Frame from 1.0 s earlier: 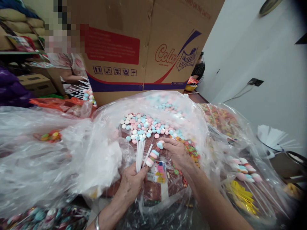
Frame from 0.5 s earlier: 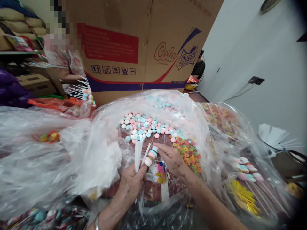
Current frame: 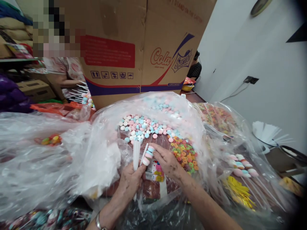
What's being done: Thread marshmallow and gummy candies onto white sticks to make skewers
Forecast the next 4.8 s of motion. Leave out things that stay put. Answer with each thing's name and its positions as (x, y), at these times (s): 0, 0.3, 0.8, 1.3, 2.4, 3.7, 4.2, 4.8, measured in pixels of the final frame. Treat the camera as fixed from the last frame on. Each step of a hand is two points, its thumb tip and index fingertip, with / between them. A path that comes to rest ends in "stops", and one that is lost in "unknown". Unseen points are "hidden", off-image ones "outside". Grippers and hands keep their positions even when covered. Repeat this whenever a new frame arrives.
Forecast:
bundle of white sticks: (136, 157) (136, 156) hidden hidden (130, 155) (133, 155) (133, 154) (137, 155)
marshmallow and gummy skewer: (148, 155) (150, 155) (200, 137) (241, 159) (234, 156) stops
right hand: (152, 153)/(147, 144) (151, 153)/(152, 139) (204, 139)/(201, 126) (251, 158)/(245, 157) (144, 154)/(147, 159) (154, 137)/(151, 137) (152, 138)/(148, 138) (153, 140)/(153, 139)

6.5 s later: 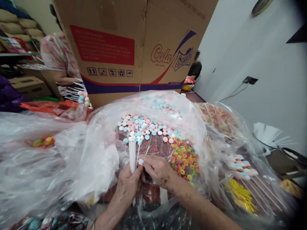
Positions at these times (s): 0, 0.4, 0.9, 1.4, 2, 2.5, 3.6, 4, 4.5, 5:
pink and blue marshmallow: (141, 162) (144, 160) (143, 160) (144, 161) (144, 160) (145, 160) (146, 160) stops
green gummy ring: hidden hidden hidden hidden hidden hidden (157, 151) (155, 147) (149, 157) (149, 156)
right hand: (143, 164)/(135, 159) (177, 151)/(173, 146) (170, 147)/(163, 145) (166, 148)/(163, 149) (165, 147)/(163, 150) (163, 148)/(159, 149) (160, 153)/(158, 153) (156, 149)/(153, 144) (156, 154)/(147, 150) (165, 135)/(163, 135)

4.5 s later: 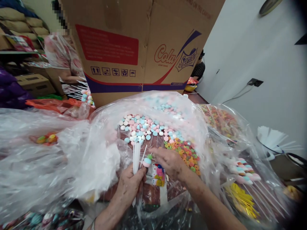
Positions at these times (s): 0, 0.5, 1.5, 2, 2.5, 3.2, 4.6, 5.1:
pink and blue marshmallow: hidden hidden hidden (156, 141) (153, 145) (145, 155) (150, 153) (151, 154)
right hand: (157, 154)/(147, 150) (166, 136)/(164, 135) (157, 139)/(154, 138) (155, 139)/(157, 139) (153, 143)/(152, 141) (148, 157)/(140, 151) (165, 142)/(166, 145) (158, 147)/(155, 144)

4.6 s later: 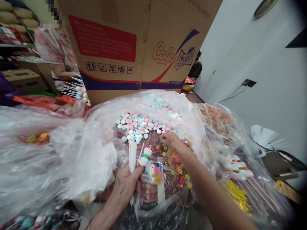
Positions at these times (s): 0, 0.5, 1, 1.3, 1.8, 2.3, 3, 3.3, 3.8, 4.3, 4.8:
green gummy ring: hidden (155, 142) (153, 145) (153, 148) (154, 149) (154, 149) (150, 151) (148, 150) (149, 145) stops
right hand: (163, 141)/(163, 144) (156, 146)/(153, 143) (154, 147)/(149, 143) (156, 148)/(151, 146) (154, 149)/(153, 145) (154, 148)/(152, 146) (151, 152)/(146, 151) (146, 156)/(144, 151) (156, 134)/(151, 132) (149, 134)/(148, 133) (148, 132)/(147, 132)

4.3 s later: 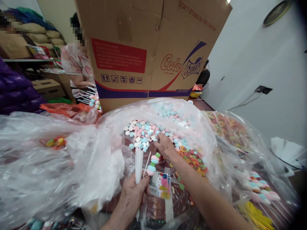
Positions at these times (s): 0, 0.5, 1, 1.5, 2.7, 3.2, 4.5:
blue and white marshmallow: hidden hidden (154, 142) (159, 150) (157, 153) (154, 156) (158, 155)
right hand: (156, 142)/(155, 141) (155, 140)/(154, 140) (155, 143)/(155, 142) (160, 153)/(157, 149) (162, 155)/(154, 153) (159, 158)/(151, 157) (154, 162)/(158, 148)

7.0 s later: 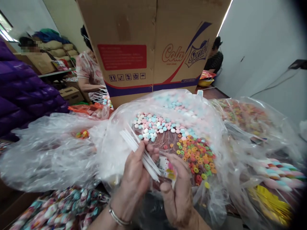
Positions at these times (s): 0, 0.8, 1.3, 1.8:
bundle of white sticks: (138, 151) (137, 151) (131, 152) (130, 153)
left hand: (146, 142)/(148, 145) (147, 155)/(150, 167) (143, 154)/(146, 170) (142, 156)/(144, 167)
right hand: (167, 182)/(171, 156) (141, 128)/(140, 126) (154, 131)/(154, 132) (143, 138)/(144, 140)

